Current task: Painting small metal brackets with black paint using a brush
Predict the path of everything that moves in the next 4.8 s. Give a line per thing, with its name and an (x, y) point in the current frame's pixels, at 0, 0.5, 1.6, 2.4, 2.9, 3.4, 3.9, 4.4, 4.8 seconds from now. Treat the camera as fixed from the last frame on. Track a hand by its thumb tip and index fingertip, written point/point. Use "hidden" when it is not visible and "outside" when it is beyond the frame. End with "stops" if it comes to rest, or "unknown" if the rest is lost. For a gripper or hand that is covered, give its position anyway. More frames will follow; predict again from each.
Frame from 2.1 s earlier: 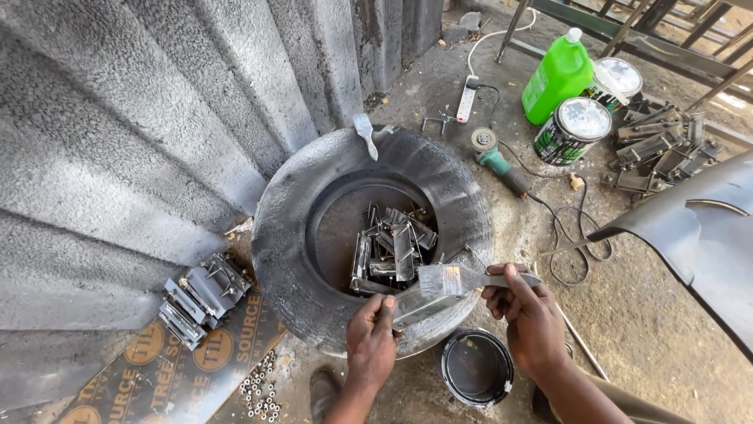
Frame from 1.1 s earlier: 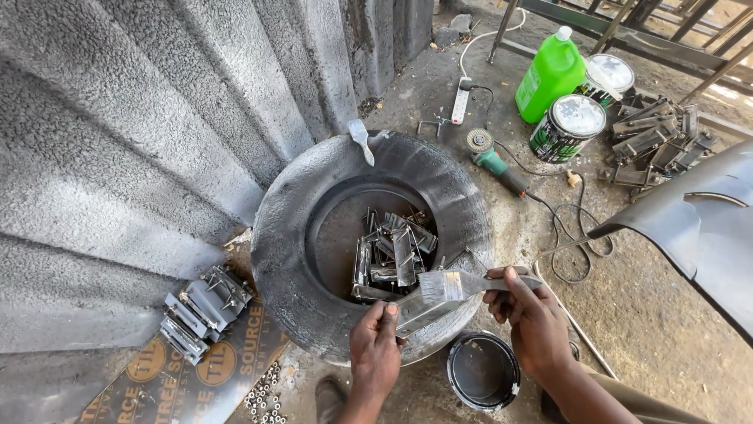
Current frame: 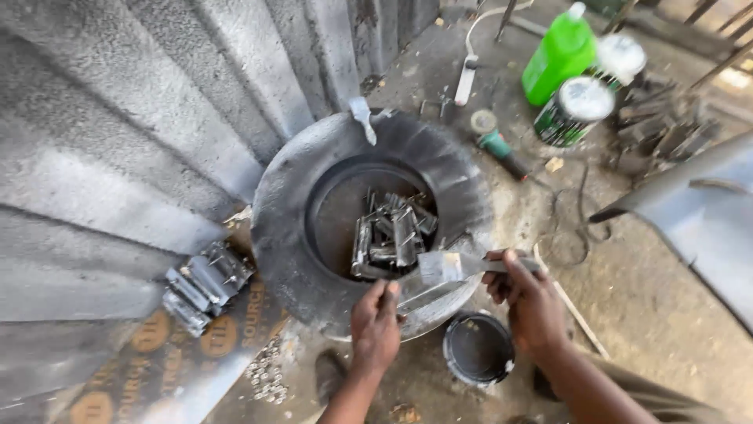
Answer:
grey-coated paintbrush: (473, 266) (474, 267) (487, 255) (467, 276) (466, 276) (506, 241) (482, 237) (477, 269) (446, 323)
metal angle bracket with holes: (424, 291) (424, 290) (424, 281) (424, 279) (424, 278) (420, 270) (455, 287) (430, 273) (428, 272)
left hand: (393, 281)/(402, 306) (394, 284)/(404, 302) (382, 278)/(396, 292) (379, 281)/(393, 293) (380, 278)/(394, 292) (374, 277)/(390, 287) (429, 324)/(424, 330) (403, 304)/(405, 313) (395, 302)/(398, 316)
right hand: (509, 258)/(489, 262) (511, 260)/(494, 261) (518, 248)/(505, 252) (497, 270)/(483, 270) (499, 269)/(484, 270) (524, 242)/(518, 240) (505, 254)/(496, 240) (481, 278)/(479, 275) (448, 314)/(449, 329)

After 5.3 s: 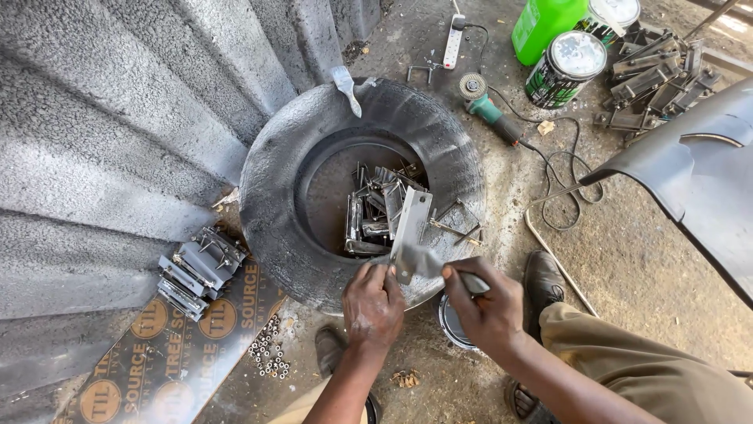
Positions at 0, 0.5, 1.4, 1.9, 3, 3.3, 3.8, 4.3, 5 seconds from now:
grey-coated paintbrush: (441, 271) (483, 225) (446, 270) (466, 250) (474, 225) (460, 237) (465, 239) (502, 203) (500, 213)
metal angle bracket with holes: (409, 233) (428, 248) (417, 240) (417, 238) (416, 240) (427, 241) (432, 253) stops
left hand: (387, 270)/(393, 273) (401, 284)/(402, 280) (387, 279)/(390, 277) (389, 275)/(390, 275) (394, 270)/(396, 277) (399, 268)/(397, 276) (400, 271)/(397, 281) (393, 272)/(398, 272) (391, 265)/(394, 275)
right hand: (452, 276)/(450, 278) (497, 220)/(496, 227) (454, 272)/(456, 275) (477, 250)/(475, 263) (486, 231)/(482, 230) (480, 234)/(477, 228) (479, 243)/(477, 239) (514, 208)/(516, 204) (507, 209)/(504, 216)

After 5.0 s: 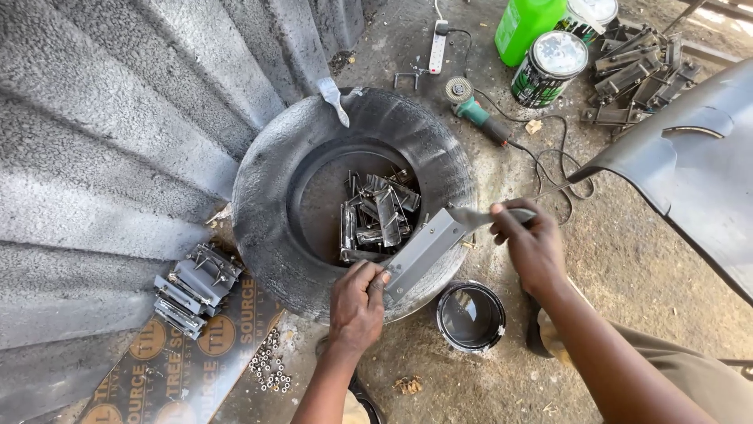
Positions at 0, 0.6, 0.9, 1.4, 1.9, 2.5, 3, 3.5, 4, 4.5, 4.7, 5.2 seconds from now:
grey-coated paintbrush: (487, 218) (459, 237) (443, 245) (450, 229) (484, 226) (480, 316) (465, 319) (466, 320) (467, 330) (482, 248) (440, 252) (454, 224)
metal angle bracket with holes: (421, 257) (422, 255) (407, 259) (423, 260) (419, 265) (383, 274) (387, 277) (392, 280) (387, 275) (391, 262) (392, 259) (382, 244)
left hand: (382, 275)/(386, 285) (373, 263)/(384, 259) (370, 276)/(366, 271) (384, 287)/(390, 283) (389, 282)/(385, 289) (365, 282)/(373, 290) (372, 283)/(380, 291) (365, 284)/(370, 288) (361, 276)/(373, 282) (357, 268)/(364, 274) (359, 267)/(366, 274) (355, 258)/(362, 266)
right hand: (494, 214)/(491, 220) (472, 230)/(466, 234) (458, 245)/(453, 244) (465, 238)/(459, 233) (486, 226)/(492, 221) (484, 311)/(485, 312) (463, 317)/(465, 316) (464, 322)/(465, 318) (458, 326)/(461, 325) (514, 239)/(507, 243) (455, 239)/(451, 243) (473, 214)/(469, 218)

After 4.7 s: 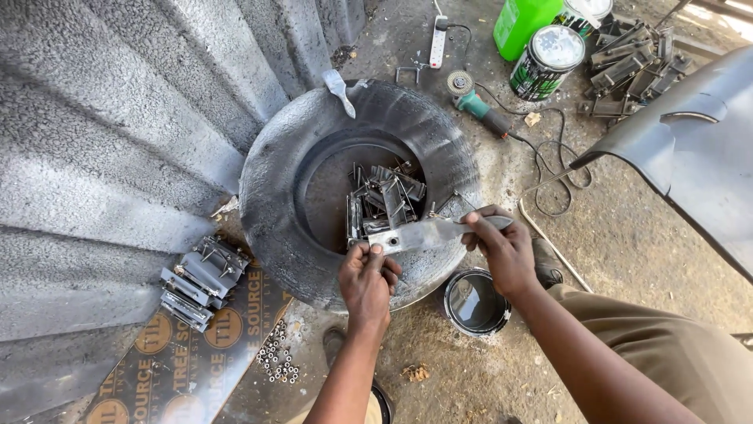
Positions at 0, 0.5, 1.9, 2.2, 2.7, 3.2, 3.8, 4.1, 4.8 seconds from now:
grey-coated paintbrush: (453, 230) (467, 202) (465, 197) (452, 212) (455, 205) (456, 204) (457, 203) (485, 187) (499, 177)
metal angle bracket with holes: (406, 238) (397, 223) (384, 213) (397, 216) (393, 222) (429, 222) (428, 221) (429, 221) (420, 219)
left hand: (374, 246)/(381, 252) (370, 237)/(377, 245) (354, 236)/(363, 246) (366, 238)/(378, 245) (363, 239)/(373, 246) (395, 241)/(404, 252) (394, 245)/(403, 256) (395, 249)/(403, 257) (387, 246)/(397, 250)
right hand: (468, 217)/(463, 222) (485, 191)/(481, 196) (487, 188)/(486, 195) (471, 208)/(469, 210) (470, 194)/(467, 202) (479, 181)/(472, 189) (484, 178)/(477, 192) (498, 169)/(498, 188) (511, 156)/(513, 179)

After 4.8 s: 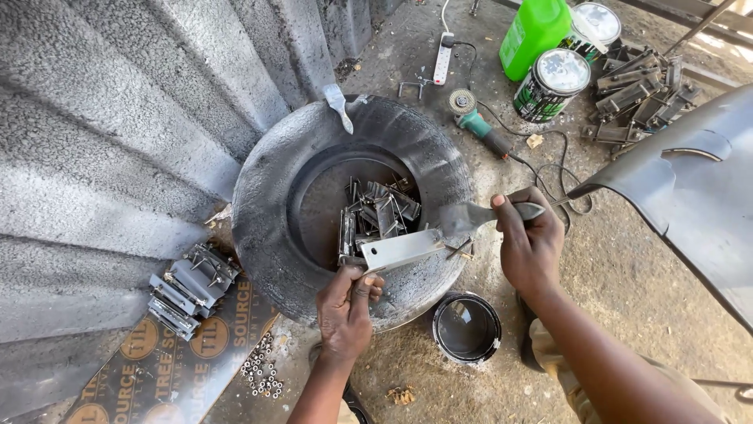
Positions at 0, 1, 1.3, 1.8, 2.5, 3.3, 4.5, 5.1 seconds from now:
grey-coated paintbrush: (485, 216) (485, 219) (479, 215) (480, 220) (445, 247) (449, 252) (442, 251) (451, 231)
metal angle bracket with holes: (402, 251) (384, 240) (386, 241) (382, 238) (392, 241) (413, 264) (414, 263) (409, 256)
left hand: (367, 277)/(377, 282) (347, 271)/(358, 275) (351, 274)/(362, 276) (348, 273)/(359, 273) (361, 278)/(370, 279) (377, 280)/(384, 288) (376, 280)/(387, 284) (371, 277)/(382, 285)
right hand: (498, 195)/(499, 218) (496, 200)/(501, 219) (501, 208)/(498, 213) (496, 212)/(496, 221) (462, 240)/(469, 252) (475, 233)/(490, 241) (463, 237)/(477, 248) (480, 237)/(489, 238)

